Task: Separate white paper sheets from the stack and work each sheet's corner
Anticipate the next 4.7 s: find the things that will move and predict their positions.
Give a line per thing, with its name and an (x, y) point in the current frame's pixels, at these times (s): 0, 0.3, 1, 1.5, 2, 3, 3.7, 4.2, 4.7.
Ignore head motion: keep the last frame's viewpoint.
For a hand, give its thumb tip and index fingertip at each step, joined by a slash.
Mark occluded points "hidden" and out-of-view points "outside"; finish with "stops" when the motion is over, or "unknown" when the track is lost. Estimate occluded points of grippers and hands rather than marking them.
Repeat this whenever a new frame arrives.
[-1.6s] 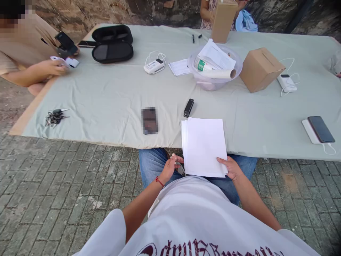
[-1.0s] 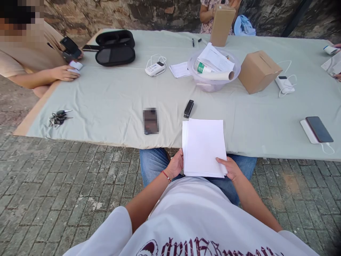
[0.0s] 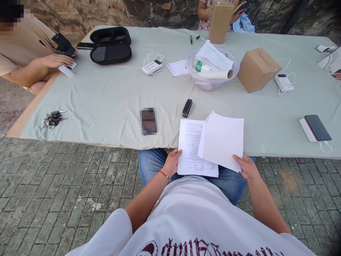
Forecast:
stack of white paper sheets: (210, 144) (203, 147) (208, 145) (204, 146) (203, 146) (202, 143) (202, 151) stops
left hand: (184, 150)/(184, 149) (187, 152)/(184, 149) (185, 152)/(191, 152) (184, 150)/(190, 150) (182, 148)/(187, 150) (188, 151)/(191, 150) (187, 148)/(189, 149) (187, 148)/(190, 149) (196, 153)/(195, 149)
right hand: (232, 155)/(232, 152) (218, 158)/(217, 154) (224, 158)/(222, 155) (220, 158)/(217, 155) (221, 158)/(219, 153) (215, 157)/(213, 151) (220, 157)/(216, 157) unknown

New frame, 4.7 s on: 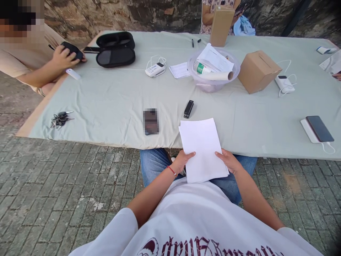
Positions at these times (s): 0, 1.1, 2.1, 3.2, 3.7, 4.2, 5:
stack of white paper sheets: (202, 150) (228, 119) (222, 126) (211, 157) (213, 162) (212, 164) (208, 162)
left hand: (197, 152)/(196, 149) (207, 127)/(207, 118) (201, 136)/(200, 131) (202, 143)/(204, 140) (208, 145)/(210, 144) (208, 145)/(210, 146) (203, 142)/(204, 144)
right hand: (216, 153)/(212, 151) (231, 128)/(232, 117) (223, 136)/(223, 125) (234, 140)/(233, 134) (205, 131)/(202, 128) (202, 133)/(202, 137) (197, 131)/(199, 134)

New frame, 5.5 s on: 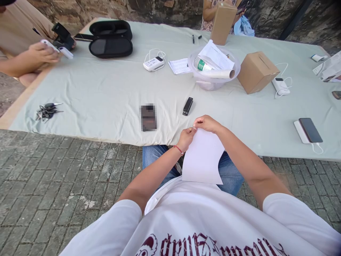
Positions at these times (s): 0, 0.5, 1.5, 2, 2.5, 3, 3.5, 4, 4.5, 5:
right hand: (194, 126)/(194, 128) (197, 124)/(191, 125) (192, 124)/(192, 126) (198, 124)/(188, 123) (199, 126)/(191, 126) (198, 128)/(191, 128) (199, 129)/(192, 129) (198, 129)/(190, 127) (192, 125)/(188, 126) (201, 126)/(188, 122)

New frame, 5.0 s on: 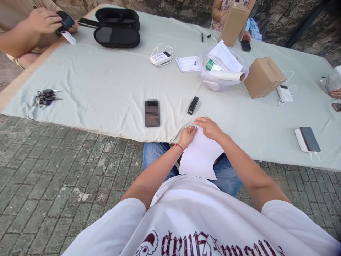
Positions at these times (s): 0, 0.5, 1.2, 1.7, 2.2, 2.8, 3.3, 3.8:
stack of white paper sheets: (200, 153) (201, 153) (203, 149) (206, 143) (204, 141) (200, 138) (196, 138) (196, 139)
left hand: (199, 127)/(198, 132) (196, 126)/(196, 127) (194, 123)/(193, 124) (196, 119)/(195, 122) (194, 120)/(193, 122) (190, 117)/(189, 119) (187, 118)/(186, 121) (187, 118)/(186, 121)
right hand: (205, 127)/(193, 122) (209, 129)/(198, 123) (225, 129)/(221, 129) (225, 126)/(222, 127) (221, 126)/(219, 127) (218, 124)/(217, 125) (212, 124)/(211, 126) (211, 125)/(211, 127)

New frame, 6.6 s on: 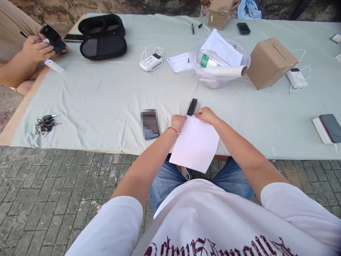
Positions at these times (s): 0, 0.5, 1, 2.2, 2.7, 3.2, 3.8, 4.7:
stack of white paper sheets: (195, 144) (195, 144) (194, 144) hidden hidden (195, 144) (220, 150) (223, 150)
right hand: (196, 117)/(196, 118) (186, 99)/(188, 95) (184, 102)/(183, 98) (185, 104)/(183, 102) (191, 99)/(192, 96) (218, 168)/(217, 161) (235, 161)/(230, 159) (241, 161)/(240, 156)

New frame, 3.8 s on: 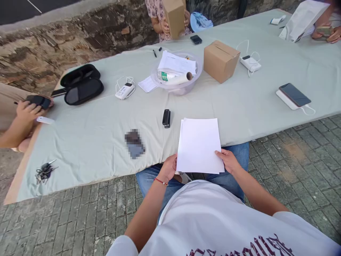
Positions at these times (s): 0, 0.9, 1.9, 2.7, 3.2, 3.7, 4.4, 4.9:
stack of white paper sheets: (200, 146) (203, 145) (194, 149) (204, 142) (193, 149) (199, 143) (193, 147) (196, 148)
left hand: (178, 152)/(182, 155) (178, 159)/(179, 159) (178, 165)/(175, 162) (179, 165)/(180, 164) (173, 163)/(174, 162) (176, 163)/(178, 163) stops
right hand: (215, 152)/(213, 152) (222, 150)/(222, 146) (212, 157)/(211, 155) (229, 148)/(231, 141) (211, 154)/(210, 149) (225, 146)/(224, 143) (217, 149)/(215, 147) (222, 150)/(219, 148)

